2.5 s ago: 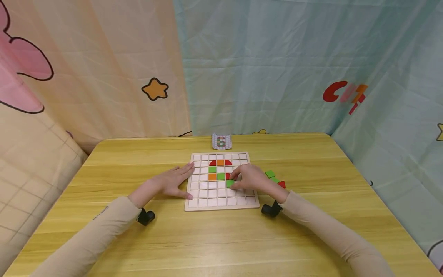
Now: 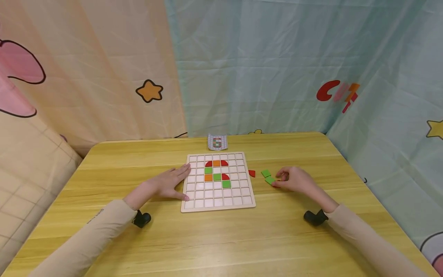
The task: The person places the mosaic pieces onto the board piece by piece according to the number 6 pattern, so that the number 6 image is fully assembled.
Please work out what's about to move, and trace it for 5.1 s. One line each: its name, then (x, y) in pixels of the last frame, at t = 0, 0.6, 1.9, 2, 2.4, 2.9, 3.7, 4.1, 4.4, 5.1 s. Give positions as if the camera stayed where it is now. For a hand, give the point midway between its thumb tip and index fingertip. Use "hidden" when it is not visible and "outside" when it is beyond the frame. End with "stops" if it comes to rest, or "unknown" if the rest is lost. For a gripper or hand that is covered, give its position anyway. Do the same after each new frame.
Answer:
red quarter-circle tile: (279, 180) (278, 180) (278, 179) (278, 179) (279, 178) (275, 176) (256, 176) (246, 178) (240, 180) (230, 188)
right hand: (274, 182) (276, 182) (278, 179) (278, 180) (278, 180) (274, 179) (254, 178) (244, 181) (238, 184) (229, 191)

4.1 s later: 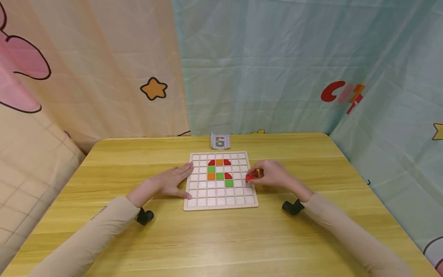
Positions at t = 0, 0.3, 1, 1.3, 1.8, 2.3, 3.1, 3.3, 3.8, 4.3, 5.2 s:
red quarter-circle tile: (249, 178) (243, 180) (233, 187) (231, 189) stops
right hand: (247, 181) (240, 183) (231, 190) (229, 192) (228, 193) (227, 193) (227, 193) (229, 190) (242, 180) (262, 176) (273, 183)

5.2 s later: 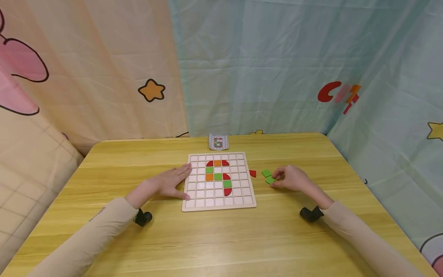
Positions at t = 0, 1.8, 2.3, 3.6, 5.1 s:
green square tile: (270, 180) (251, 179) (236, 181) (219, 191) (219, 192)
right hand: (271, 183) (251, 183) (237, 183) (220, 195) (226, 185)

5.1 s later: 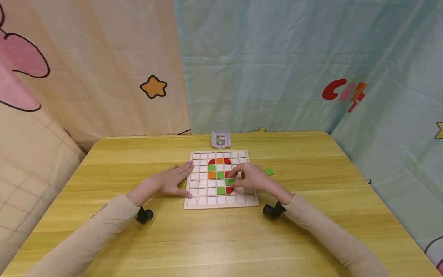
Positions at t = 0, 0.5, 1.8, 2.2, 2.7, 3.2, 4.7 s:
red quarter-circle tile: (255, 171) (255, 171) (255, 172) (255, 172) (255, 172) (256, 169) (227, 179)
right hand: (229, 184) (244, 173) (255, 173) (255, 174) (255, 174) (256, 172) (226, 182)

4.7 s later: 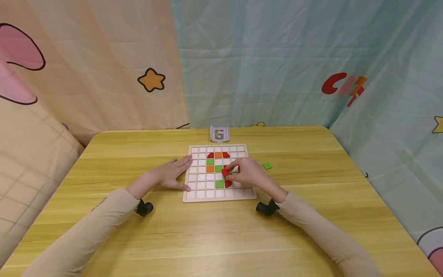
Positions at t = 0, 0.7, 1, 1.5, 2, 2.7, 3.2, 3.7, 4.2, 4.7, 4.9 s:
red quarter-circle tile: (226, 172) (214, 180) (212, 183) stops
right hand: (224, 176) (213, 183) (211, 185) (210, 186) (210, 187) (210, 186) (211, 185) (225, 175) (251, 165) (266, 164) (267, 165)

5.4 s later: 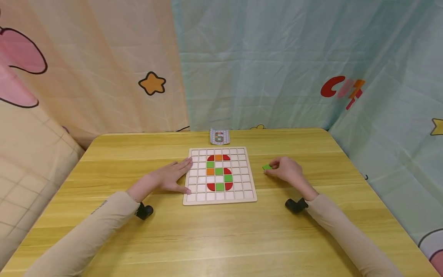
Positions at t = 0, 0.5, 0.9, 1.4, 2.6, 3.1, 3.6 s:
green square tile: (267, 168) (266, 167) (263, 165) (251, 165) (219, 174) (212, 178) (210, 178)
right hand: (267, 169) (266, 170) (263, 167) (250, 167) (217, 177) (211, 179) (209, 180)

